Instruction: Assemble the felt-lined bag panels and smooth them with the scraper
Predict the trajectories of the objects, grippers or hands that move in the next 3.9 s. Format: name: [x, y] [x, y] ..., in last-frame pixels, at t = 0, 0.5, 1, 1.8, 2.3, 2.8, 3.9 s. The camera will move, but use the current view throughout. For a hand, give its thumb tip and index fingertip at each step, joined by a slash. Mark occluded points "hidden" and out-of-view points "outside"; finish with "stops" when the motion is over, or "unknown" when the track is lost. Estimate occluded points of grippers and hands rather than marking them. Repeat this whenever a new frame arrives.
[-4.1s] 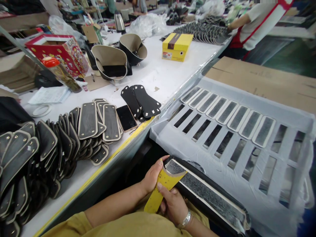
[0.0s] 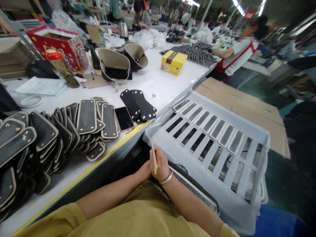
yellow plastic scraper: [154, 157] [266, 202] [220, 179] [218, 183] stops
black bag with felt-lined base: [188, 188] [185, 190] [196, 198] [180, 185] stops
left hand: [159, 162]/[163, 162] [170, 187]/[175, 164] [201, 220]/[208, 191] [210, 230]/[215, 198] [212, 229]/[215, 197] [214, 225]/[214, 196] [211, 233]/[225, 209]
right hand: [152, 152]/[152, 152] [274, 197]/[252, 195] [221, 187]/[227, 185] [227, 220]/[217, 203] [229, 220]/[225, 236] [226, 211]/[227, 233] [228, 216]/[228, 236]

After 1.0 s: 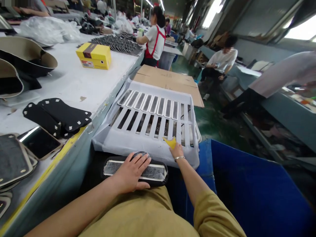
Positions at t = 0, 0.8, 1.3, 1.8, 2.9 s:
black bag with felt-lined base: [143, 172] [128, 170] [130, 169] [132, 167] [129, 169]
left hand: [149, 186]/[151, 160] [160, 187]/[159, 161] [160, 185]/[159, 160] [161, 181]/[160, 160] [160, 188]/[165, 164]
right hand: [170, 148]/[174, 144] [169, 171]/[163, 163] [168, 170]/[171, 183] [165, 165]/[171, 180] [167, 168]/[170, 182]

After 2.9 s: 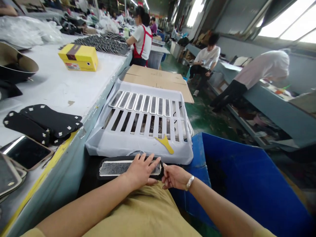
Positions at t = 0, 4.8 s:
black bag with felt-lined base: [126, 169] [114, 156]
left hand: [157, 183]/[160, 159] [96, 167]/[92, 172]

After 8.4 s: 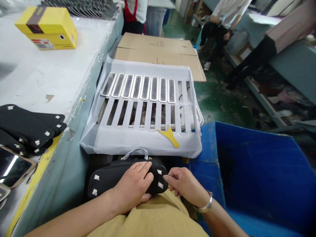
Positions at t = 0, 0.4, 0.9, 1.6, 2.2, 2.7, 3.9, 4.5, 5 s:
black bag with felt-lined base: [126, 160] [129, 161] [130, 163] [129, 167] [128, 165] [128, 162] [130, 162] [128, 163] [140, 167]
black oblong panel with white tabs: [126, 180] [129, 179] [129, 182] [131, 184] [129, 184] [130, 181] [132, 180] [129, 183] [132, 184]
left hand: [149, 195]/[150, 179] [153, 191]/[157, 178] [154, 193]/[164, 178] [154, 194]/[165, 181] [154, 194]/[164, 182] [155, 193]/[165, 177] [159, 195]/[166, 175] [159, 193]/[164, 170] [138, 197]/[142, 170]
right hand: [165, 176]/[170, 184] [166, 177]/[171, 185] [168, 178]/[174, 185] [170, 188]/[173, 195] [167, 186]/[172, 194] [166, 174]/[167, 174] [168, 178]/[172, 177] [166, 178]/[170, 178] [161, 200]/[154, 168]

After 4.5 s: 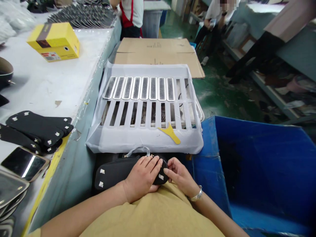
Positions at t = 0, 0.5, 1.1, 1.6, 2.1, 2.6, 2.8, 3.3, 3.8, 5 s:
black bag with felt-lined base: [128, 157] [139, 160] [132, 160] [131, 157] [116, 158] [110, 161] [84, 179] [86, 180] [121, 170] [113, 169]
black oblong panel with white tabs: [130, 174] [133, 175] [131, 177] [131, 173] [123, 174] [115, 176] [112, 176] [109, 178] [106, 175] [110, 174]
left hand: [158, 183]/[163, 162] [139, 187]/[141, 162] [132, 189]/[131, 163] [127, 187]/[127, 164] [97, 189]/[101, 163] [91, 191]/[95, 166] [87, 194]/[91, 164] [92, 193]/[94, 164] [95, 188]/[91, 163] [82, 181]/[84, 172]
right hand: [164, 169]/[169, 169] [160, 188]/[152, 160] [158, 186]/[151, 162] [144, 184]/[140, 162] [137, 183]/[131, 160] [114, 182]/[111, 163] [112, 183]/[109, 163] [107, 184]/[103, 165] [101, 185]/[101, 162] [104, 177]/[95, 171]

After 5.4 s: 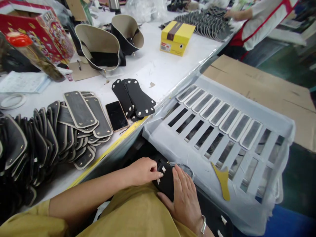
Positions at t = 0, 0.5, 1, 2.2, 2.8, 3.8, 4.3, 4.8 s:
black bag with felt-lined base: [205, 201] [203, 197] [185, 210] [183, 222] [186, 225] [204, 192] stops
black oblong panel with white tabs: [197, 203] [194, 200] [182, 197] [180, 203] [190, 204] [200, 212] [204, 214] [203, 214]
left hand: [162, 176]/[153, 177] [159, 170]/[151, 175] [158, 171]/[148, 173] [159, 177]/[150, 172] [164, 179]/[159, 176] outside outside outside/[235, 236]
right hand: [160, 192]/[173, 169] [159, 188]/[171, 166] [165, 181]/[166, 165] [169, 188]/[170, 169] [253, 235]/[237, 226] outside [243, 236]/outside outside

